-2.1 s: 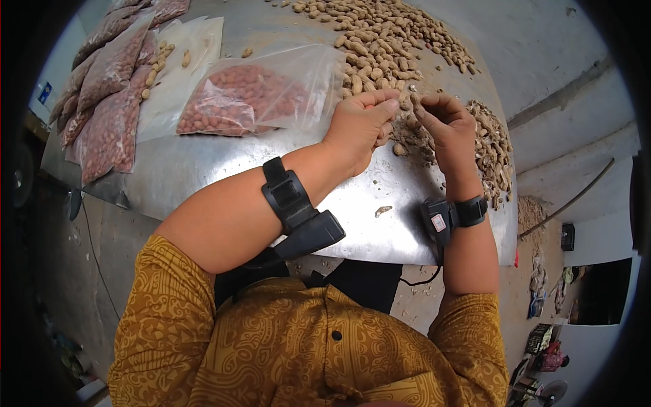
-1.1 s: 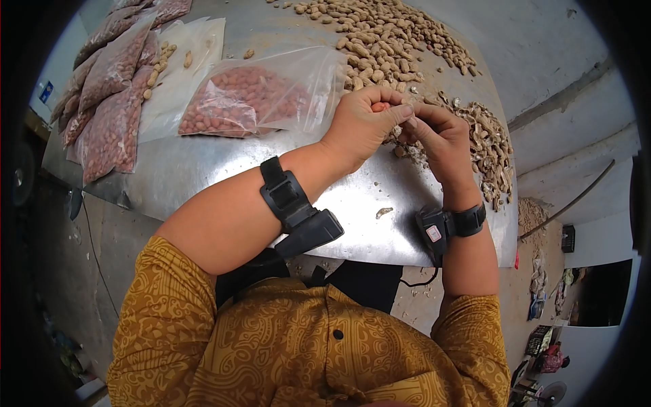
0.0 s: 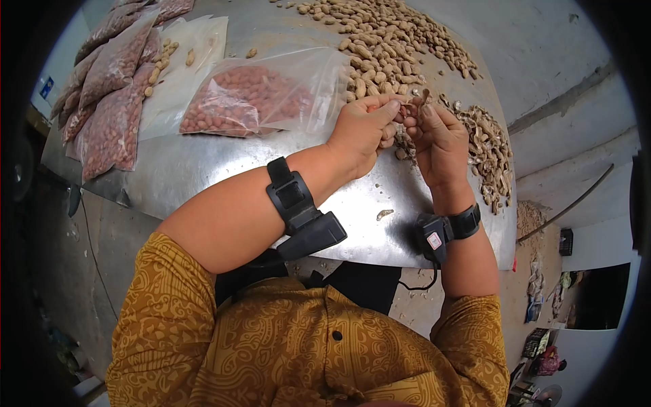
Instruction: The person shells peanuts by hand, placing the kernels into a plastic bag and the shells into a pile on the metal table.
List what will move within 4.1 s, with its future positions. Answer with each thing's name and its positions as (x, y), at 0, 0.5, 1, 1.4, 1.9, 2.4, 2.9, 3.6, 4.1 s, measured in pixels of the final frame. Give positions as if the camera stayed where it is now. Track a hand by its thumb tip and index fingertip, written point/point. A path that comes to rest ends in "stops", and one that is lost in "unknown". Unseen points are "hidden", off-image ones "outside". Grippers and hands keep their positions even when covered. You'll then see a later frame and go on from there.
peanut pod: (418, 100) (436, 99) hidden hidden hidden hidden hidden hidden hidden
handful of red peanut kernels: (380, 122) (379, 133) (416, 104) (316, 100) (322, 103) stops
left hand: (397, 100)/(407, 103) (394, 101)/(406, 109) (422, 120)/(407, 123) (311, 96)/(304, 88) (324, 100)/(325, 95) (411, 161)/(401, 161) (390, 106)/(396, 136) (367, 98)/(401, 119) (372, 101)/(411, 121)
right hand: (426, 108)/(416, 101) (434, 109)/(437, 99) (453, 112)/(459, 96) (450, 113)/(455, 97) (439, 119)/(441, 104) (420, 150)/(421, 139) (413, 152)/(411, 149) (405, 125)/(406, 108) (412, 115)/(404, 116)

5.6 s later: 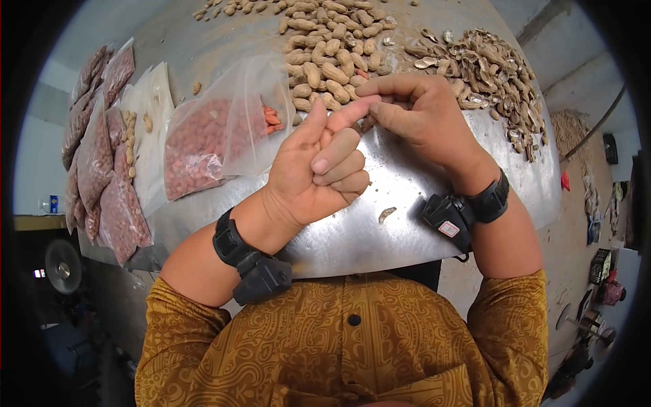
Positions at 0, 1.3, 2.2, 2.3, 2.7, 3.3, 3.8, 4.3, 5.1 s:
left hand: (318, 97)/(379, 98) (322, 100)/(383, 103) (319, 99)/(383, 99) (320, 99)/(383, 99) (320, 99)/(382, 96) (336, 111)/(359, 94) (342, 117)/(353, 106) (332, 109)/(364, 107) (311, 102)/(375, 106)
right hand: (376, 108)/(366, 95) (375, 96)/(365, 100) (376, 108)/(365, 94) (378, 109)/(365, 93) (419, 86)/(400, 53) (411, 85)/(395, 66) (377, 106)/(359, 87) (364, 110)/(352, 101) (362, 110)/(361, 101)

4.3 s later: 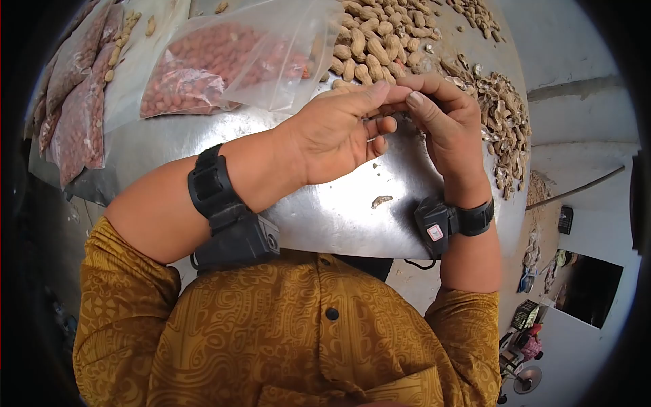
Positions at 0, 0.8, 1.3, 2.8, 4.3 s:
peanut pod: hidden hidden hidden (423, 99) (406, 103)
left hand: (385, 82)/(408, 94) (366, 65)/(422, 98) (365, 65)/(420, 101) (413, 110)/(421, 91) (417, 120)/(419, 85)
right hand: (412, 97)/(402, 84) (408, 96)/(408, 87) (422, 85)/(409, 87) (432, 107)/(433, 87) (408, 104)/(406, 95)

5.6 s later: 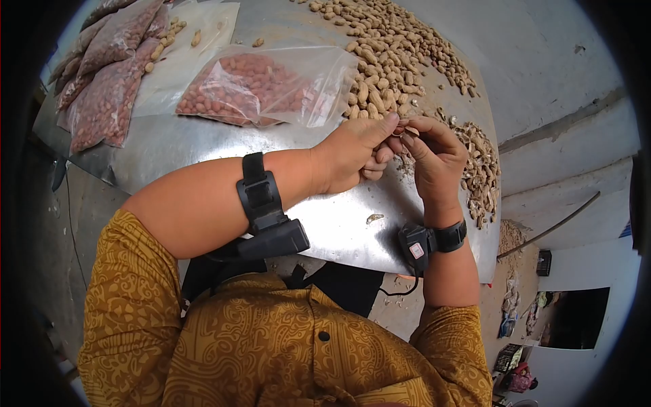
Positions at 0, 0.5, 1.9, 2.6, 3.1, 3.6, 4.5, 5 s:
peanut pod: hidden hidden hidden (404, 122) (415, 124) (403, 130) (400, 127) (394, 135)
left hand: (392, 114)/(396, 147) (387, 120)/(397, 148) (384, 112)/(388, 115) (400, 130)/(400, 125) (404, 133)/(398, 115) (413, 138)/(409, 116) (406, 138)/(404, 121) (404, 130)/(403, 133)
right hand: (407, 136)/(410, 121) (402, 138)/(401, 128) (386, 144)/(384, 132) (411, 134)/(410, 120) (416, 132)/(413, 115) (405, 132)/(400, 126) (398, 134)/(395, 122) (393, 142)/(395, 117)

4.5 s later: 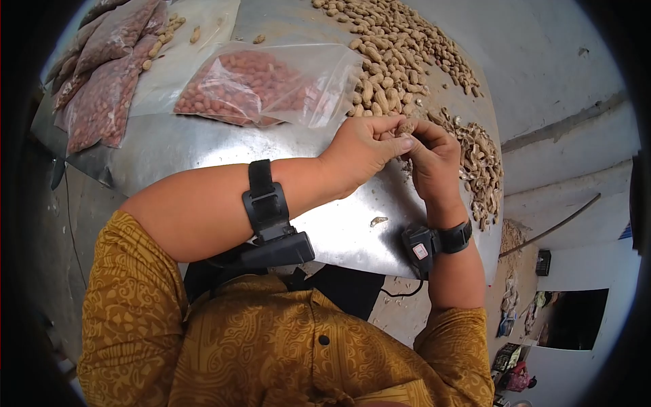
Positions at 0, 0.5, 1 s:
left hand: (413, 141)/(410, 122) (411, 132)/(409, 134) (413, 129)/(410, 140)

